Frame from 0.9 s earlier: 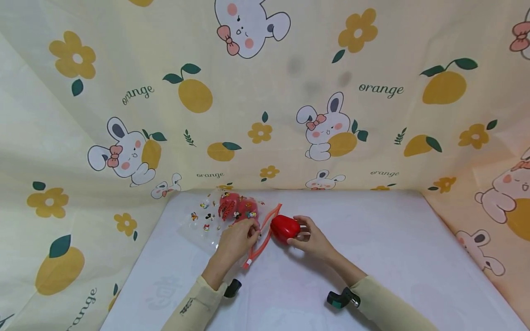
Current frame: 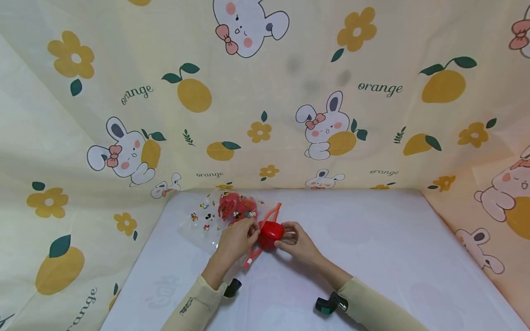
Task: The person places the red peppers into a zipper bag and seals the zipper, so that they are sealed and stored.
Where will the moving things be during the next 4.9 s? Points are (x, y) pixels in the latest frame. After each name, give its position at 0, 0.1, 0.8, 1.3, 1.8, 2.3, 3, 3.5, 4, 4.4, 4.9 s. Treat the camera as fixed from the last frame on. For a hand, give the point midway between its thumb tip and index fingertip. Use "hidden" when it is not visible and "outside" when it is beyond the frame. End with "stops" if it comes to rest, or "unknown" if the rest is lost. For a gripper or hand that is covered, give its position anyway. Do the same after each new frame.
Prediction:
red pepper: (271, 234) (270, 234) (264, 235) (261, 234) (260, 232) hidden hidden (244, 230) stops
left hand: (264, 233) (264, 232) (263, 229) (264, 228) (265, 228) (266, 228) (265, 232) (260, 243) (253, 252) (251, 259) (249, 264)
right hand: (284, 233) (283, 233) (276, 233) (270, 231) (267, 230) (265, 230) (273, 233) (274, 249) (267, 260) (260, 266) (255, 269)

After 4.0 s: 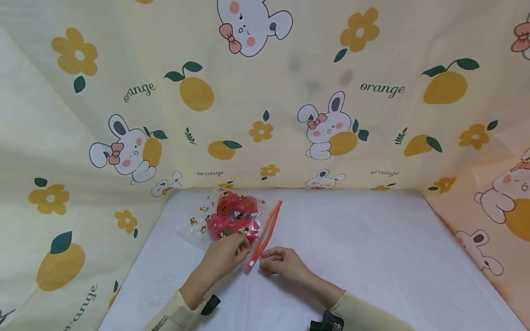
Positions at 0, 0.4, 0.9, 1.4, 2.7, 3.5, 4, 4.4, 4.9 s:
clear cartoon-print zipper bag: (229, 222) (230, 223) (230, 224) (230, 223) (233, 219) (234, 220) (235, 221) (236, 222) (241, 223)
left hand: (253, 251) (251, 258) (249, 263) (250, 263) (256, 252) (257, 255) (259, 258) (259, 263) (260, 266)
right hand: (267, 259) (261, 265) (255, 268) (254, 265) (259, 251) (263, 247) (267, 243) (272, 239) (279, 232)

